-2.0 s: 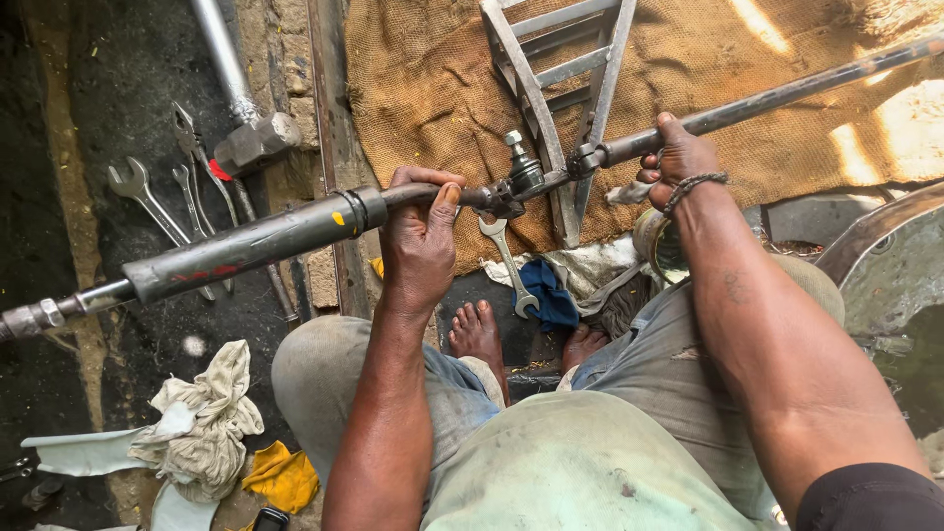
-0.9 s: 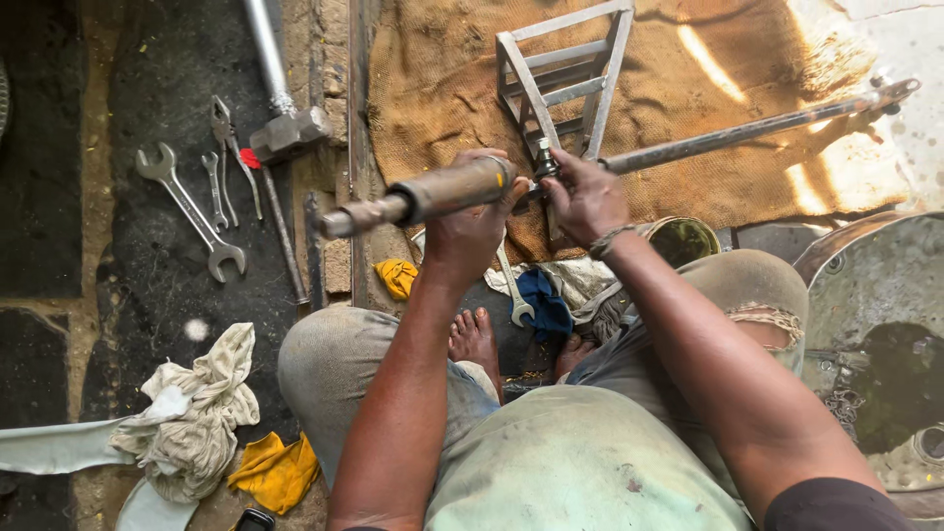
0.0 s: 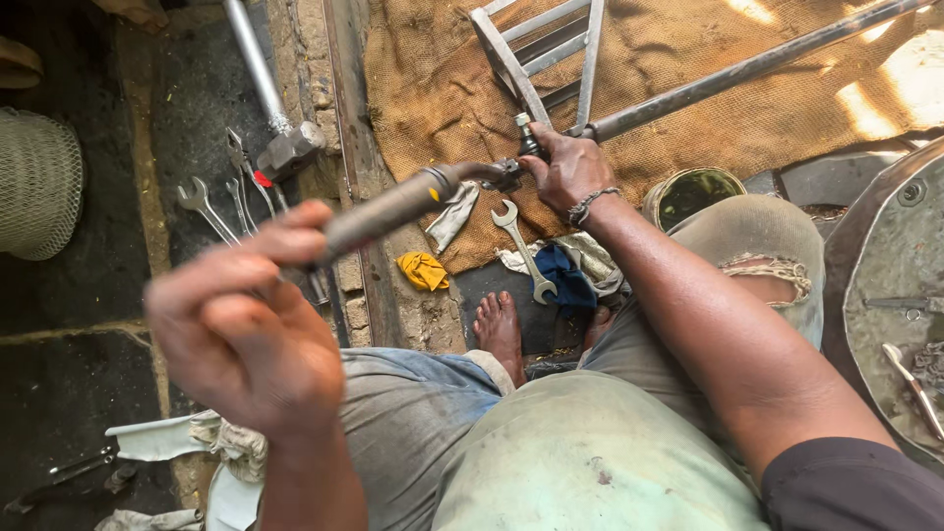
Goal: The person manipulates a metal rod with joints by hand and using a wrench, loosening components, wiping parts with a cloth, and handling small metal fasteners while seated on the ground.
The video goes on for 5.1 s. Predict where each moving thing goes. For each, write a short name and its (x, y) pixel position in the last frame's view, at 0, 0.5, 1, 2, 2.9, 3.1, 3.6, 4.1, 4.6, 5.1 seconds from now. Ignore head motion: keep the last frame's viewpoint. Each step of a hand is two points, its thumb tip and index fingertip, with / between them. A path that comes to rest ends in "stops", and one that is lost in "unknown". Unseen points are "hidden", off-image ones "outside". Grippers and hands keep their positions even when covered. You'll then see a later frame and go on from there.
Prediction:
jointed metal steering rod: (519, 165) (521, 182) (477, 192) (471, 194) (253, 258) (496, 169) (219, 221) (223, 166) (492, 169) (486, 173)
left hand: (220, 305)/(247, 267) (126, 132)/(188, 123) (143, 231)/(236, 195) (169, 235)/(260, 209) (134, 272)/(273, 248) (127, 278)/(267, 249) (112, 281)/(259, 260) (100, 268)/(265, 249) (104, 275)/(274, 255) (119, 284)/(280, 262)
right hand: (524, 159)/(533, 126) (521, 167)/(530, 136) (527, 172)/(535, 145) (530, 173)/(541, 146) (537, 107)/(522, 102) (515, 171)/(505, 158) (510, 76)/(512, 78) (515, 112)/(523, 109) (510, 119)/(537, 145) (512, 123)/(539, 144)

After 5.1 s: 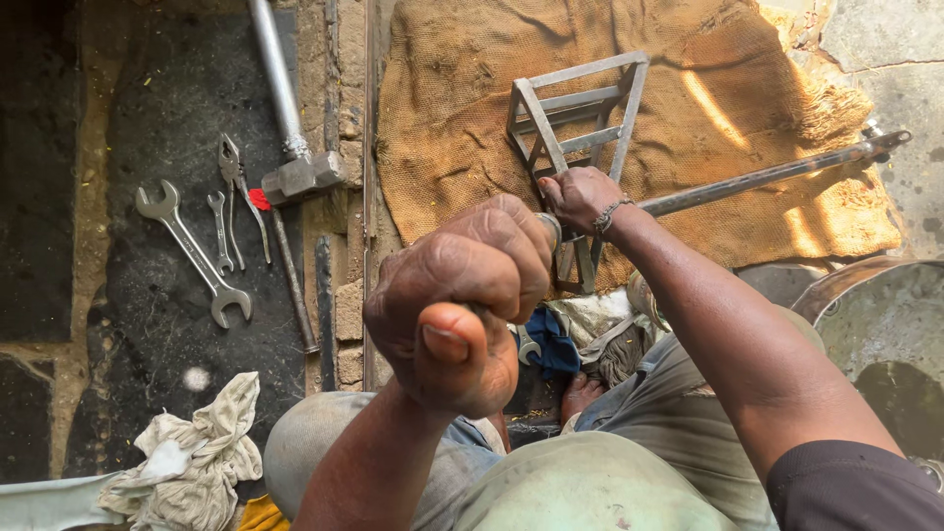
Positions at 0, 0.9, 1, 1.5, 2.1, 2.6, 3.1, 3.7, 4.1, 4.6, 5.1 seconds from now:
jointed metal steering rod: (563, 229) (549, 226) (551, 232) (578, 237) (677, 304) (569, 227) (559, 218) (569, 211) (574, 225) (583, 237) (572, 243)
small greyish wiping rag: hidden (592, 204) (615, 199) (645, 200) (637, 232) (610, 221) (599, 228) (596, 232) (604, 247) (618, 217) (595, 217)
left hand: (445, 325)/(507, 308) (420, 304)/(493, 298) (410, 296)/(484, 287) (375, 239)/(450, 237) (365, 272)/(446, 251) (300, 264)/(368, 252) (215, 182)/(306, 201) (256, 134)/(359, 173) (302, 183)/(401, 191) (311, 199)/(409, 197) (298, 212)/(406, 201)
right hand: (540, 179)/(558, 202) (610, 148)/(602, 160) (659, 162)/(646, 174) (626, 218)/(652, 185) (658, 191)/(657, 199) (635, 179)/(633, 191) (625, 192)/(627, 200) (622, 193)/(615, 208) (621, 196)/(618, 216) (640, 179)/(641, 204) (595, 239)/(597, 216)

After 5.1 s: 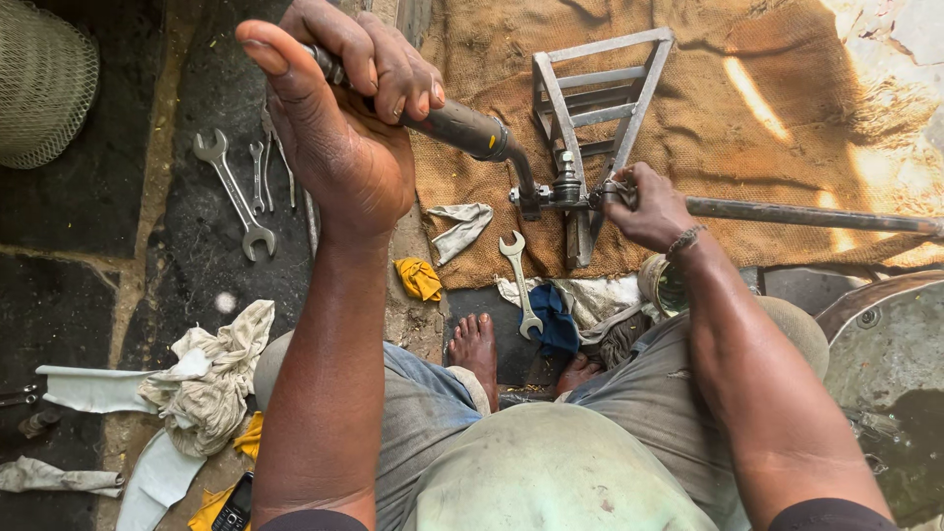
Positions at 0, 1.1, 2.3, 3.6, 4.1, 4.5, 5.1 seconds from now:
jointed metal steering rod: (566, 193) (584, 184) (517, 203) stops
left hand: (249, 73)/(363, 98) (260, 67)/(364, 129) (175, 206)/(219, 207) (189, 210)/(220, 207) (179, 199)/(217, 205) stops
right hand: (615, 210)/(621, 187) (622, 201)/(636, 205) (616, 200)/(635, 209) (620, 204)/(630, 207) stops

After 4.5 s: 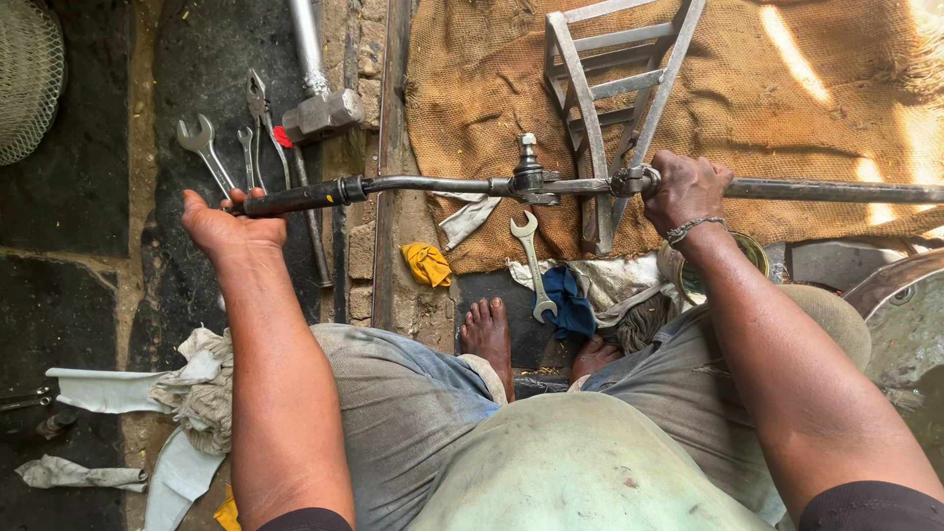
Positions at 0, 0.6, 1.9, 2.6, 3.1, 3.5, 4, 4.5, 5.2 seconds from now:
left hand: (179, 202)/(221, 205) (183, 204)/(223, 208) (183, 197)/(224, 205) (182, 197)/(223, 206) (182, 198)/(222, 207) (182, 199)/(223, 206) (181, 200)/(223, 207) (180, 199)/(224, 210) (166, 205)/(193, 192)

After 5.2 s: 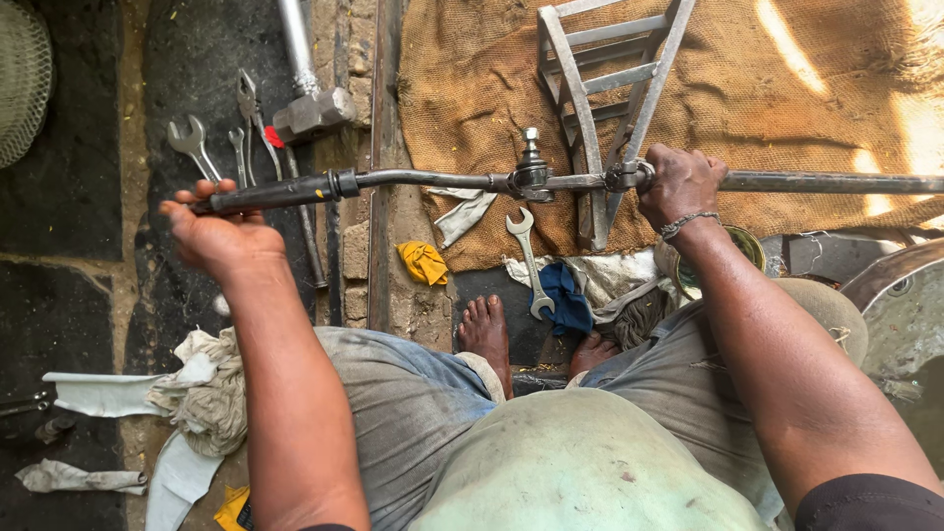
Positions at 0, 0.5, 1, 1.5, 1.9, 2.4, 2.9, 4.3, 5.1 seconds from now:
left hand: (159, 211)/(185, 198) (201, 203)/(232, 184) (201, 198)/(232, 212) (178, 187)/(212, 192) (165, 200)/(199, 205) (173, 210)/(194, 198) (203, 197)/(241, 204) (208, 188)/(238, 210) (174, 195)/(207, 200)

